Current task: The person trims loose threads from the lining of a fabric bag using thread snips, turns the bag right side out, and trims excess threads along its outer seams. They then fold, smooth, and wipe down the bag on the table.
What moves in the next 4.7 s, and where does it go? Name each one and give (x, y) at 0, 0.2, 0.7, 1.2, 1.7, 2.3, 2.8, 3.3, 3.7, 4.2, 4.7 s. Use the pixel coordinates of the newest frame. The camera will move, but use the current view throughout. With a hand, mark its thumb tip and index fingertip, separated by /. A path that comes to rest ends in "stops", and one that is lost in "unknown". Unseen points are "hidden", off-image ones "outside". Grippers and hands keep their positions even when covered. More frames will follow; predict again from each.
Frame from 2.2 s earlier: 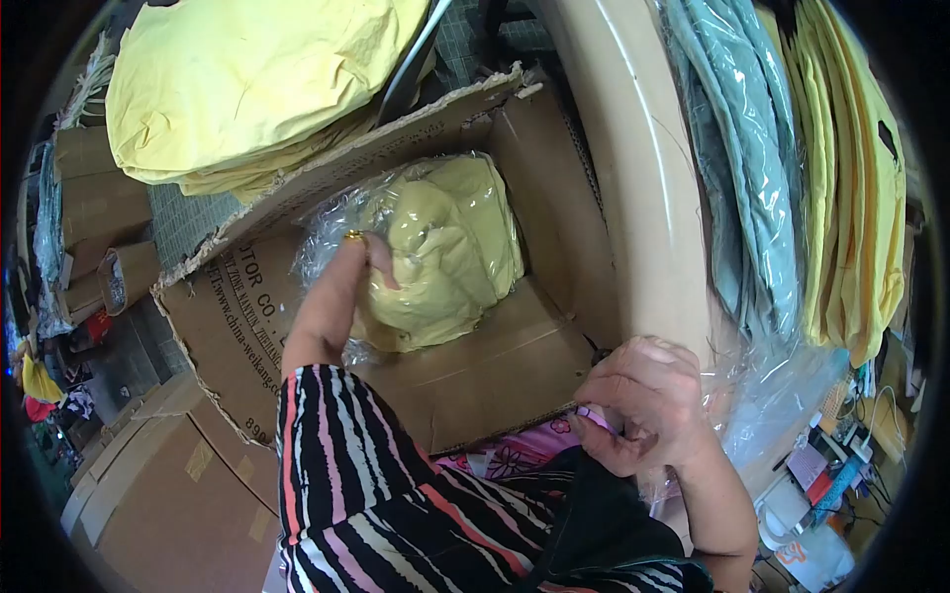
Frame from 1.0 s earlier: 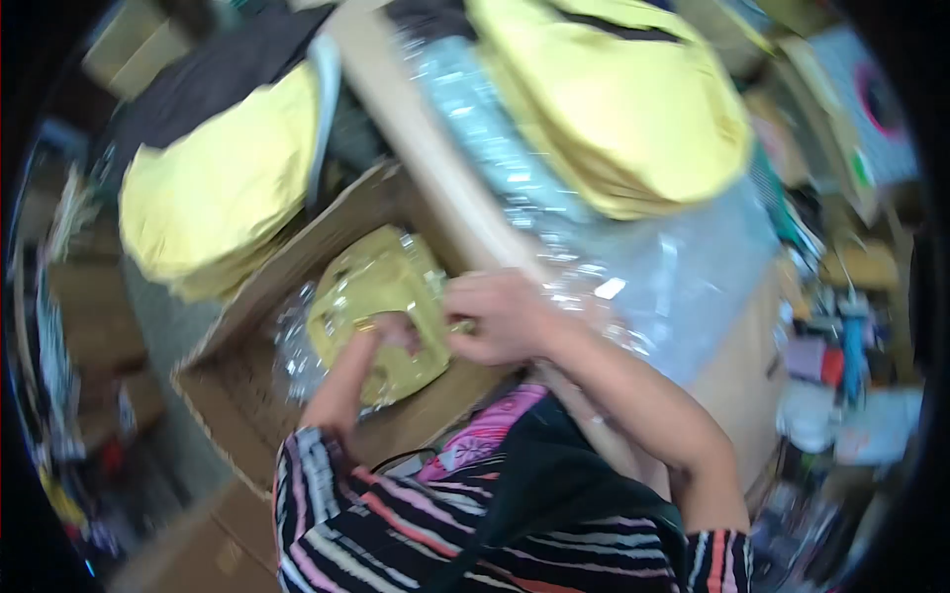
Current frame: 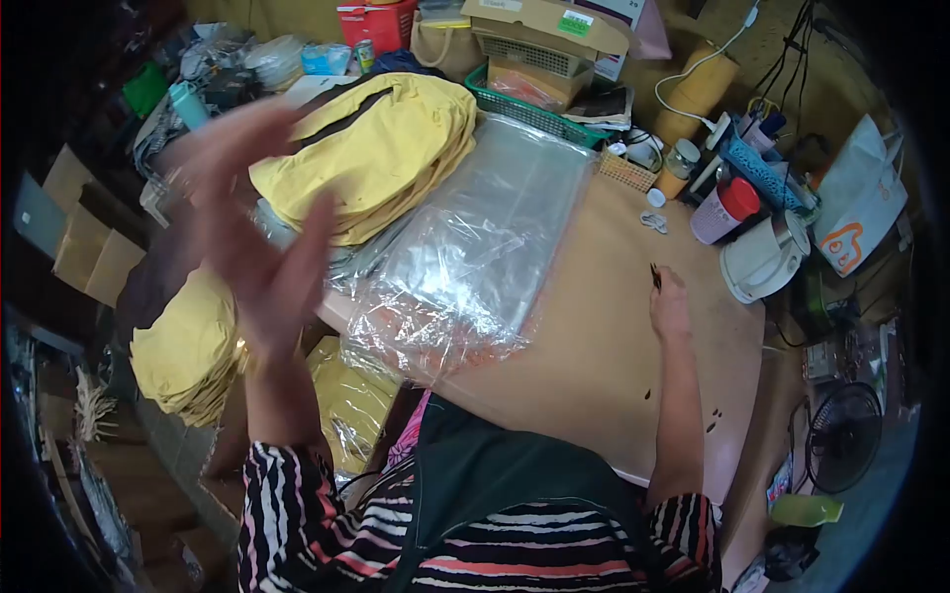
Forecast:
black thread snips: (655, 276) (665, 293) (667, 328) (700, 292) (636, 275) (648, 304) (754, 261) (737, 392) (593, 283) (603, 310) (602, 304)
yellow bag with brown lining: (364, 141) (354, 142) (473, 259) (540, 329) (525, 330) (571, 340) (577, 303) (579, 332) (572, 351) (568, 362) (565, 360)
left hand: (360, 212)/(306, 115) (361, 200)/(349, 180) (577, 335)/(580, 308) (570, 345)/(576, 318) (491, 327)/(474, 324) (592, 420)/(604, 383) (465, 218)/(453, 203) (423, 376)/(431, 367) (552, 313)/(553, 299) (525, 288)/(511, 310) (490, 244)/(475, 230)
right hand: (655, 286)/(658, 273) (666, 302)/(671, 284) (648, 305)/(649, 292) (684, 294)/(694, 287) (623, 277)/(639, 266) (629, 294)/(646, 278) (737, 254)/(739, 251) (725, 389)/(724, 387) (586, 294)/(590, 292) (583, 308)/(580, 311) (576, 305)/(577, 305)

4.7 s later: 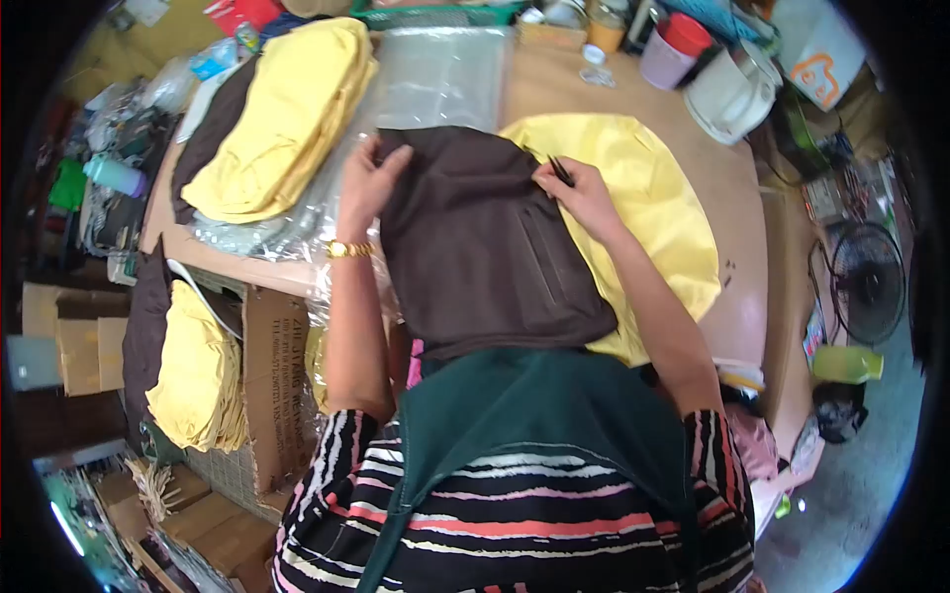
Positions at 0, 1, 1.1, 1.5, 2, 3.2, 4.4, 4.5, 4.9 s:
black thread snips: (561, 172) (479, 161) (475, 155) (488, 161) (455, 146) (508, 142) (528, 126) (540, 122) (539, 123)
yellow bag with brown lining: (546, 245) (523, 235) (525, 236) (529, 243) (536, 245) (541, 246) (552, 243) stops
left hand: (413, 149)/(398, 143) (391, 144)/(407, 138) (390, 147)/(410, 143) (397, 156)/(409, 144) (388, 150)/(401, 158) (431, 157)/(415, 123) (379, 138)/(400, 148) (326, 136)/(341, 130) (429, 142)/(433, 143)
right hand: (533, 181)/(534, 182) (439, 166)/(456, 161) (435, 154)/(451, 153) (447, 156)/(464, 161) (464, 164)/(464, 124) (465, 152)/(484, 146) (473, 138)/(491, 136) (483, 127)/(505, 131) (487, 127)/(507, 128)

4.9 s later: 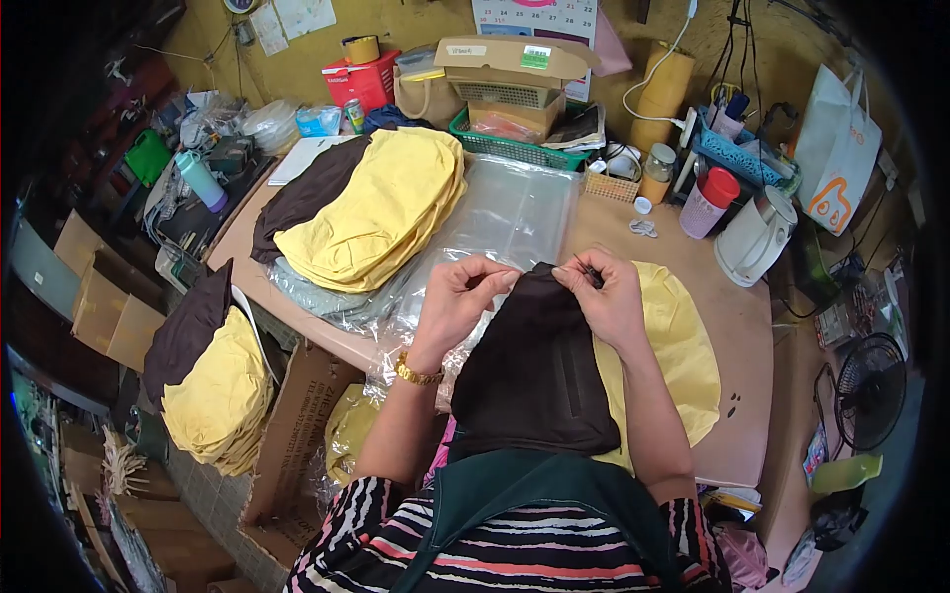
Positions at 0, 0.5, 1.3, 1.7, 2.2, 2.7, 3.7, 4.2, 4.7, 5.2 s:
black thread snips: (592, 276) (590, 278) (536, 286) (580, 282) (578, 285) (543, 314) (483, 321) (476, 317) (475, 312) (472, 324)
yellow bag with brown lining: (585, 368) (584, 369) (585, 371) (585, 369) (586, 369) (580, 356) (580, 355) (576, 355) (573, 353) (563, 354)
left hand: (514, 277)/(515, 278) (508, 272)/(508, 269) (488, 266)/(498, 280) (487, 268)/(494, 282) (492, 260)/(498, 274) (469, 314)/(459, 324) (457, 317)/(455, 337) (455, 314)/(451, 333) (453, 313)/(448, 333) (448, 310)/(444, 332)
right hand: (556, 274)/(569, 276) (555, 273)/(568, 275) (541, 291)/(550, 273) (542, 278)/(554, 280) (548, 278)/(557, 279) (544, 305)/(551, 292) (487, 330)/(490, 312) (481, 326)/(483, 307) (482, 319)/(485, 301) (476, 330)/(478, 309)

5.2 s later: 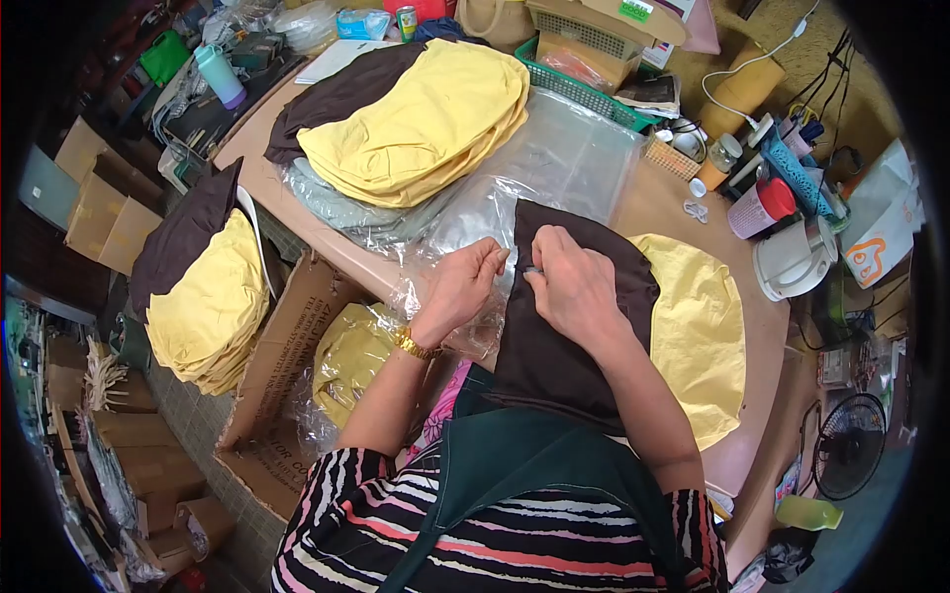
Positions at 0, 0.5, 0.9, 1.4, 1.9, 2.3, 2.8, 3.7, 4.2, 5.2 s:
black thread snips: (533, 271) (536, 281) (529, 270) (537, 271) (639, 254) (593, 281) (613, 275) (574, 281) (578, 282) (574, 256)
yellow bag with brown lining: (623, 326) (618, 326) (619, 328) (621, 323) (651, 321) (661, 321) (658, 325) (659, 321) stops
left hand: (502, 249)/(490, 272) (501, 247)/(491, 270) (506, 248)/(493, 273) (502, 243)/(491, 269) (544, 305)/(529, 312) (542, 283)/(536, 281) (551, 291)/(537, 296) (546, 276)/(538, 289) (547, 273)/(538, 286) (543, 260)/(537, 278)
right hand: (534, 279)/(547, 257) (539, 287)/(552, 265) (536, 278)/(548, 260) (541, 281)/(556, 258) (628, 250)/(641, 245) (586, 288)/(597, 272) (603, 271)/(615, 261) (573, 291)/(588, 267) (575, 294)/(589, 271) (574, 271)/(591, 249)

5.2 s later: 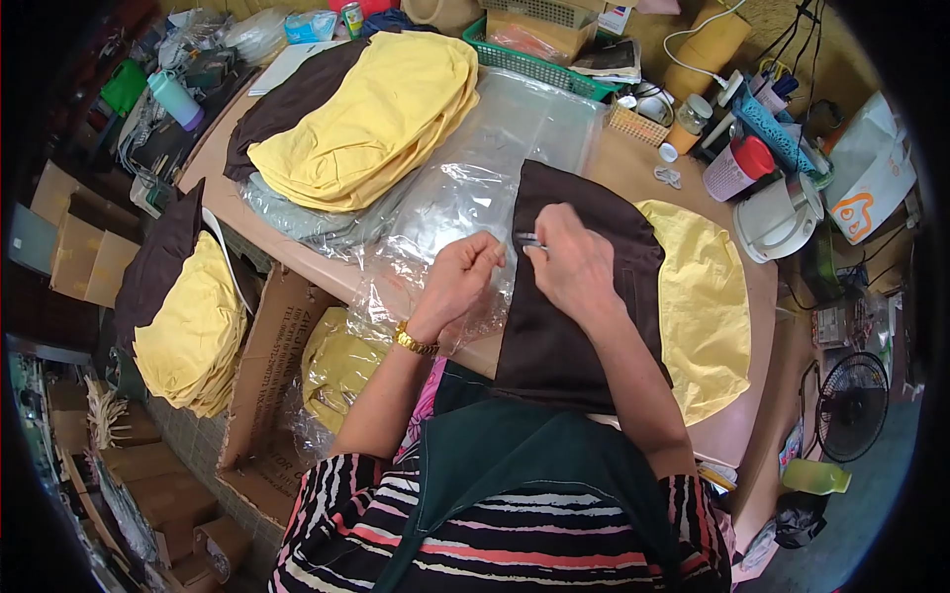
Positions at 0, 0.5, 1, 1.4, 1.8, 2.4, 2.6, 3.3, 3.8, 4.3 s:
black thread snips: (531, 240) (609, 220) (564, 270) (558, 264) (594, 248) (603, 253) (619, 250) (620, 253) (576, 267) (583, 246)
yellow bag with brown lining: (626, 296) (647, 286) (644, 279) (642, 280) (641, 280) (650, 280) stops
left hand: (500, 248)/(496, 267) (528, 281)/(520, 284) (521, 264)/(516, 278) (520, 258)/(517, 274) (531, 245)/(499, 210) (521, 223)/(518, 237) (543, 246)/(536, 250) (547, 265)/(534, 274) (534, 256)/(540, 264) (525, 260)/(528, 275)
right hand: (534, 256)/(549, 231) (596, 221)/(613, 212) (564, 283)/(573, 263) (560, 273)/(573, 252) (582, 243)/(601, 235) (595, 252)/(608, 245) (604, 246)/(616, 245) (605, 246)/(619, 246) (578, 278)/(592, 258) (580, 259)/(601, 241)

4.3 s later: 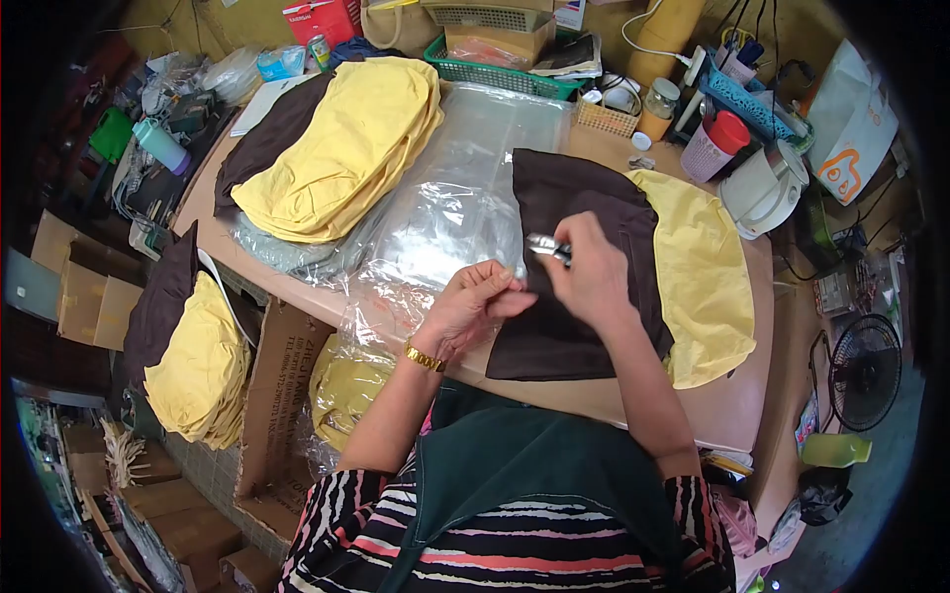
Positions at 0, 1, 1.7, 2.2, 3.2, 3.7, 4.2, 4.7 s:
black thread snips: (551, 248) (647, 175) (688, 214) (661, 217) (585, 266) (625, 231) (578, 207) (621, 233)
yellow bag with brown lining: (629, 271) (648, 291) (648, 309) (647, 315) (646, 314) (643, 318) (626, 311) (631, 313)
left hand: (494, 269)/(499, 283) (512, 203)/(494, 218) (568, 227)/(563, 217) (581, 244)/(575, 221) (504, 238)/(515, 251) (514, 238)/(525, 245) (529, 243)/(528, 200) (473, 177)/(490, 174)
right hand: (550, 260)/(568, 240) (622, 171)/(622, 176) (649, 214)/(662, 215) (625, 221)/(629, 217) (582, 272)/(600, 250) (583, 226)/(591, 200) (544, 224)/(544, 221) (584, 227)/(597, 228)

